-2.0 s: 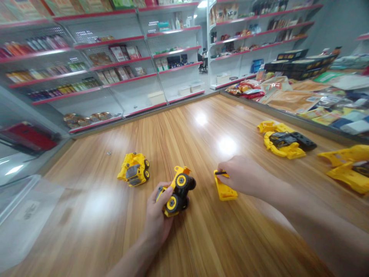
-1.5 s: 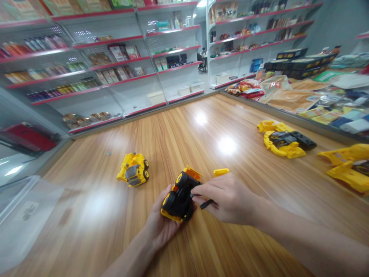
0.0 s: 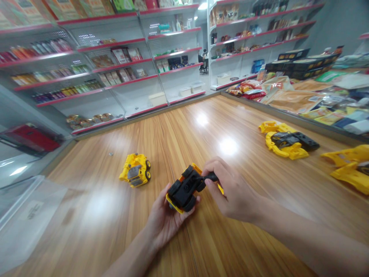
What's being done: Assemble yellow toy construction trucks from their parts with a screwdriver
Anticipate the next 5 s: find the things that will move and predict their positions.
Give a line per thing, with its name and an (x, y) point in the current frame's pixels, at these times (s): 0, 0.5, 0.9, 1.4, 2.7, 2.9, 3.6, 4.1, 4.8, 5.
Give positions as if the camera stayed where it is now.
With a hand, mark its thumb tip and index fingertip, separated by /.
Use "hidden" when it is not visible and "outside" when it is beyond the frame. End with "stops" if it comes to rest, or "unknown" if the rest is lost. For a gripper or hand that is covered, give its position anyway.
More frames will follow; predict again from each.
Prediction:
small black screwdriver: (210, 177) (209, 178) (205, 175) (203, 174) (205, 177) (205, 177) (205, 179) (204, 177) (207, 184) (209, 181)
left hand: (173, 185)/(186, 185) (173, 186)/(188, 187) (172, 189)/(184, 179) (175, 190)/(184, 178) (175, 189)/(183, 178) (175, 189)/(182, 177) (175, 190)/(182, 177) (176, 191)/(181, 177) (177, 194)/(179, 178) (181, 199)/(182, 182)
right hand: (211, 183)/(204, 178) (207, 181)/(200, 181) (207, 178)/(197, 171) (207, 177)/(200, 167) (205, 181)/(204, 179) (203, 182)/(204, 180) (203, 184)/(204, 181) (202, 184)/(210, 186) (201, 187)/(215, 195) (202, 185)/(203, 185)

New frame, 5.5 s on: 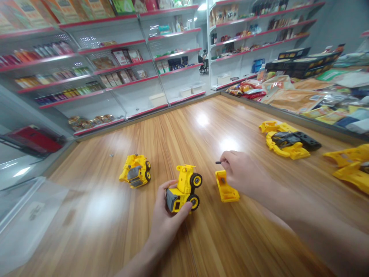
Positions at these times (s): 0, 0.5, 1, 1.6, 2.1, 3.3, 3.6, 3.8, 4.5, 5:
yellow toy dump truck body with black wheels: (183, 191) (189, 195) (190, 194) (189, 193) (195, 202) (194, 207) stops
yellow toy dump bed: (227, 188) (226, 189) (224, 187) (218, 171) (206, 178) (201, 194) (200, 194) (199, 194) (200, 189) (200, 194)
small black screwdriver: (221, 162) (224, 179) (223, 171) (222, 170) (211, 175) (213, 193) (214, 191) (213, 191) (217, 186) (220, 194)
left hand: (191, 203)/(176, 183) (195, 206)/(177, 184) (190, 203)/(181, 188) (187, 200)/(178, 185) (194, 214)/(188, 189) (194, 213)/(190, 192) stops
right hand: (224, 163)/(223, 165) (219, 180)/(229, 178) (218, 175)/(228, 177) (217, 177)/(221, 175) (206, 187)/(202, 172) (206, 207)/(198, 192) (206, 207)/(197, 194) (204, 206)/(196, 190) (206, 203)/(200, 185) (207, 210)/(200, 194)

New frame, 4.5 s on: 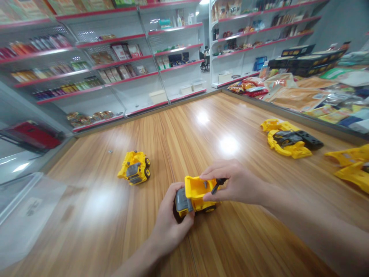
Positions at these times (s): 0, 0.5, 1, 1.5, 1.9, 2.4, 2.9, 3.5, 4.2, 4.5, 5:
yellow toy dump truck body with black wheels: (193, 204) (192, 204) (191, 200) (194, 206) (197, 214) (187, 200) (187, 203) (182, 197) (185, 201) stops
yellow toy dump bed: (201, 187) (200, 193) (198, 187) (201, 194) (205, 203) (190, 181) (192, 184) (185, 178) (190, 183) stops
small black screwdriver: (218, 185) (220, 192) (218, 186) (219, 184) (219, 196) (217, 185) (216, 180) (205, 177) (213, 182) stops
left hand: (193, 209)/(190, 190) (193, 208)/(188, 191) (192, 206)/(187, 188) (196, 214)/(191, 192) (201, 225)/(194, 188) (189, 197)/(183, 183) (189, 201)/(183, 183) (184, 193)/(175, 179) (193, 207)/(180, 183) (194, 208)/(185, 187) (193, 209)/(185, 188)
right hand: (206, 201)/(200, 183) (207, 208)/(200, 192) (206, 202)/(198, 185) (210, 186)/(210, 188) (210, 195)/(213, 196) (207, 184)/(210, 186) (204, 184)/(217, 184) (209, 180)/(211, 183) (209, 180)/(209, 180) (207, 179)/(210, 187) (208, 183)/(209, 187)

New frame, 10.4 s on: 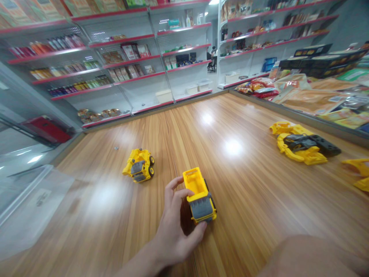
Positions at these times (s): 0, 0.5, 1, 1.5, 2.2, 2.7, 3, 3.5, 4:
yellow toy dump truck body with black wheels: (201, 204) (197, 199) (194, 187) (160, 160) stops
yellow toy dump bed: (195, 183) (192, 180) (192, 168) (156, 146) stops
small black screwdriver: hidden hidden (211, 190) (177, 161) (177, 161) (207, 183) (217, 182) (240, 171) (305, 204)
left hand: (199, 222)/(196, 198) (201, 215)/(193, 190) (144, 182)/(120, 175) (130, 169)/(131, 161) unknown

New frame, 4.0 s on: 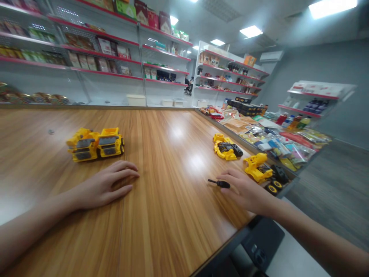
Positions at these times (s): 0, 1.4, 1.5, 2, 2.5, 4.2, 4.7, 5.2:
small black screwdriver: (221, 184) (212, 205) (212, 205) (212, 205) (212, 205) hidden hidden hidden
bunch of yellow and black toy truck parts: (227, 148) (227, 148) (227, 148) (227, 148) (227, 148) (227, 148) (183, 165) (160, 174)
left hand: (130, 187)/(139, 178) (129, 186)/(139, 177) (129, 186)/(139, 177) (130, 183)/(140, 177) (130, 183)/(140, 177) (235, 160)/(226, 143) (187, 178)/(184, 157) (162, 191)/(158, 170)
right hand: (225, 189)/(217, 183) (277, 253)/(263, 240) (277, 252)/(263, 240) (278, 252)/(265, 240) (264, 202)/(258, 196) unknown

